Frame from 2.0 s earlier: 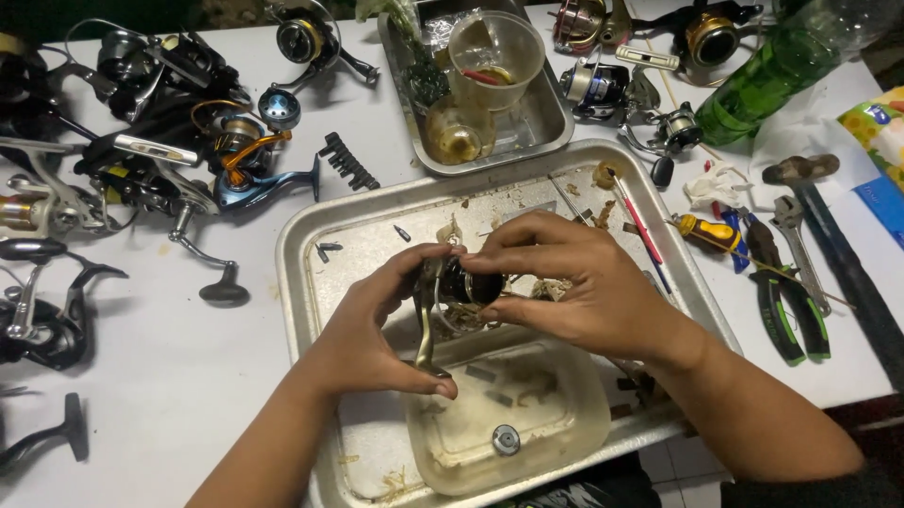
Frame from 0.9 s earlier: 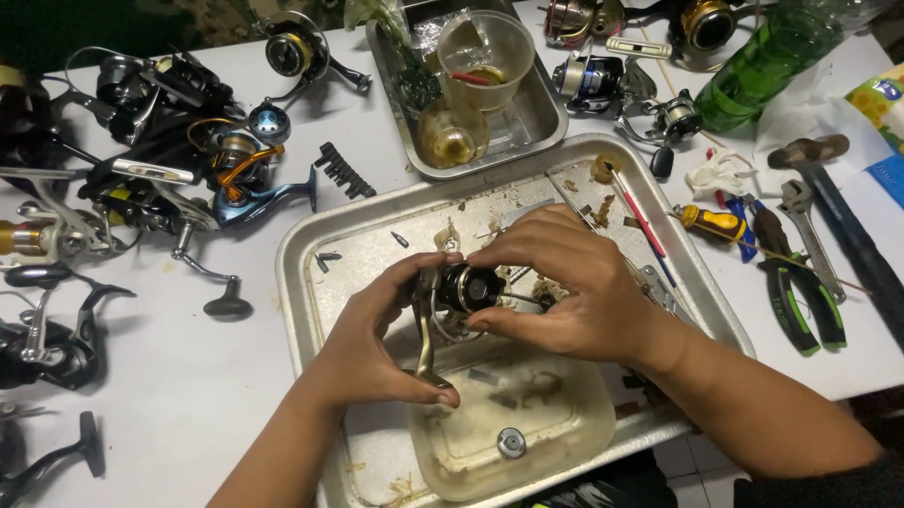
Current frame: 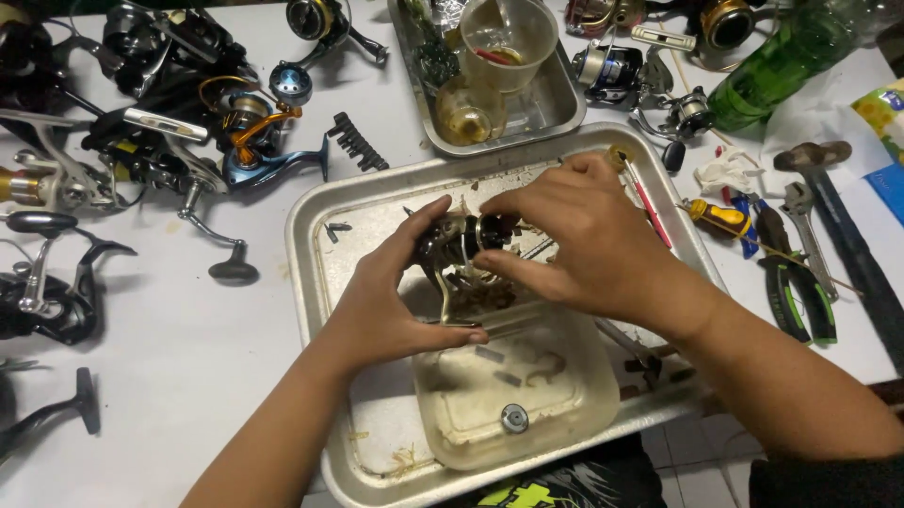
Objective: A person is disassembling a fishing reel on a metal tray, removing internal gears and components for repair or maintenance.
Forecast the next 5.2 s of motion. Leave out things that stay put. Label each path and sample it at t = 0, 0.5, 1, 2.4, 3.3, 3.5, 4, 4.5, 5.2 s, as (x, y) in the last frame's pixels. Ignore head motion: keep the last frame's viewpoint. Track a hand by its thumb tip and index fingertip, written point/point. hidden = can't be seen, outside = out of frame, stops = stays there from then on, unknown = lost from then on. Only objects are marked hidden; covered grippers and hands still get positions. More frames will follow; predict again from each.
black and silver spinning reel: (455, 243) (439, 237) (396, 201) (447, 232) (449, 230) (455, 234) (465, 237) (463, 234) (471, 243)
small round drag knob: (514, 418) (514, 418) (514, 421) (500, 200) (502, 212) (505, 220) (505, 225) (502, 226) hidden
left hand: (480, 340)/(448, 200) (471, 330)/(435, 202) (410, 255)/(376, 174) (481, 323)/(448, 200) (489, 326)/(447, 200) (494, 330)/(450, 208) (488, 328)/(453, 214) (487, 326)/(452, 213) (490, 329)/(458, 221)
right hand: (480, 266)/(485, 216) (487, 229)/(491, 189) (517, 427)/(495, 421) (515, 210)/(503, 182) (505, 232)/(503, 216) (500, 241)/(501, 219) (506, 236)/(504, 225) (508, 237)/(503, 216) (516, 238)/(508, 214)

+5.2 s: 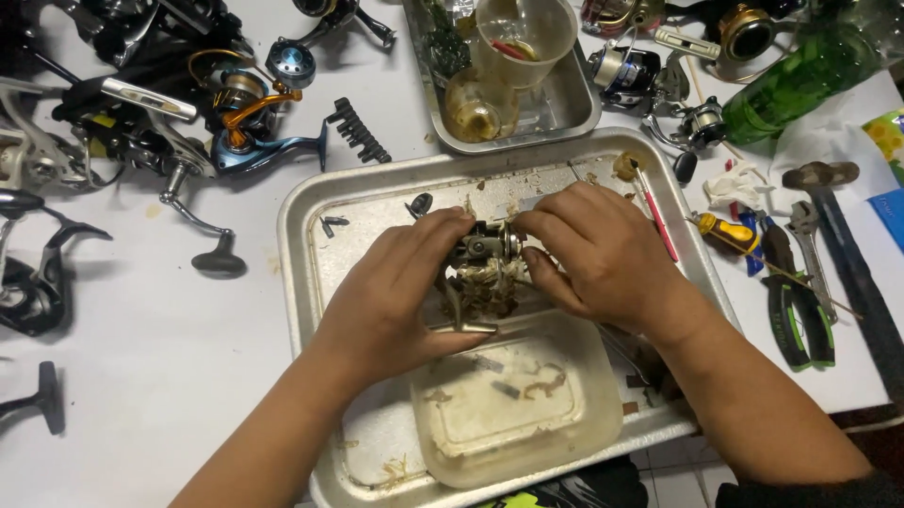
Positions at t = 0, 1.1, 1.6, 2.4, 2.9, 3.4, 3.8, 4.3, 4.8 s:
right hand: (526, 244)/(518, 219) (525, 233)/(519, 211) (522, 232)/(515, 211) (520, 233)/(525, 223) (524, 231)/(521, 215) (532, 236)/(526, 224) (527, 244)/(536, 285) (525, 234)/(524, 221) (534, 233)/(527, 223)

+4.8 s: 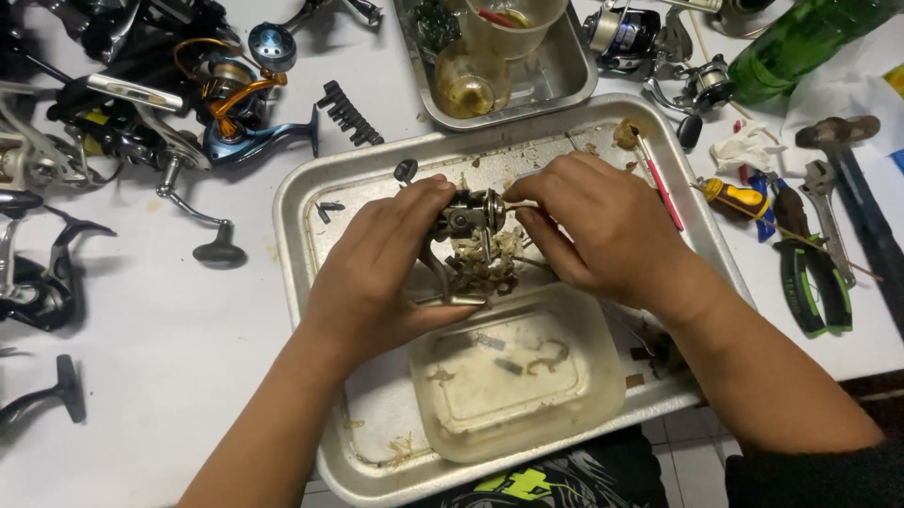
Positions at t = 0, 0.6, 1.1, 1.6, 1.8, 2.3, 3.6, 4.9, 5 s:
black and silver spinning reel: (469, 217) (466, 220) (472, 222) (480, 227) (485, 231) (477, 225) (460, 221) (408, 158) (404, 160)
left hand: (478, 307)/(446, 192) (474, 312)/(449, 194) (477, 312)/(453, 195) (479, 315)/(460, 199) (482, 317)/(465, 203) (489, 308)/(456, 198) (493, 331)/(448, 185) (356, 196)/(391, 170) (357, 205)/(385, 190)
right hand: (521, 207)/(514, 197) (512, 215)/(509, 197) (511, 214)/(516, 211) (516, 207)/(526, 234) (519, 202)/(551, 240) (513, 212)/(516, 253) (511, 228)/(516, 199) (491, 205)/(504, 183) (497, 203)/(513, 179)

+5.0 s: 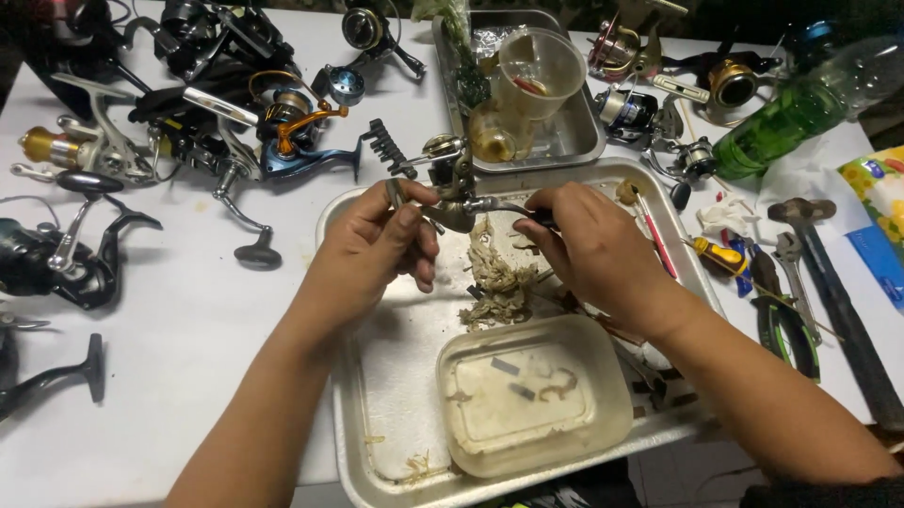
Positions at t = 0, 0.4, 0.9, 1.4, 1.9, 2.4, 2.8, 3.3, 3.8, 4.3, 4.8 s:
black and silver spinning reel: (452, 183) (464, 183) (464, 174) (424, 143) (414, 143) (440, 222) (456, 236) (423, 258) (420, 272) (430, 285) (430, 285)
crumpled stained tissue: (489, 261) (489, 261) (489, 261) (489, 261) (489, 261) (489, 261) (489, 261) (489, 261) (489, 261) (489, 261) (530, 218)
left hand: (415, 213)/(434, 207) (441, 239)/(462, 255) (434, 239)/(458, 259) (408, 225)/(428, 238) (409, 221)/(425, 239) (428, 303)/(455, 290) (424, 312)/(459, 299) (399, 319)/(416, 314) (396, 327)/(410, 320) (387, 321)/(391, 300) (446, 199)/(461, 165)
right hand: (523, 230)/(537, 211) (525, 238)/(542, 213) (517, 244)/(516, 225) (771, 172)/(755, 184) (783, 206)/(770, 205) (668, 287)/(668, 266) (547, 294)/(548, 216) (451, 284)/(438, 243) (444, 291)/(430, 253) (517, 271)/(510, 256) (549, 231)/(545, 217)

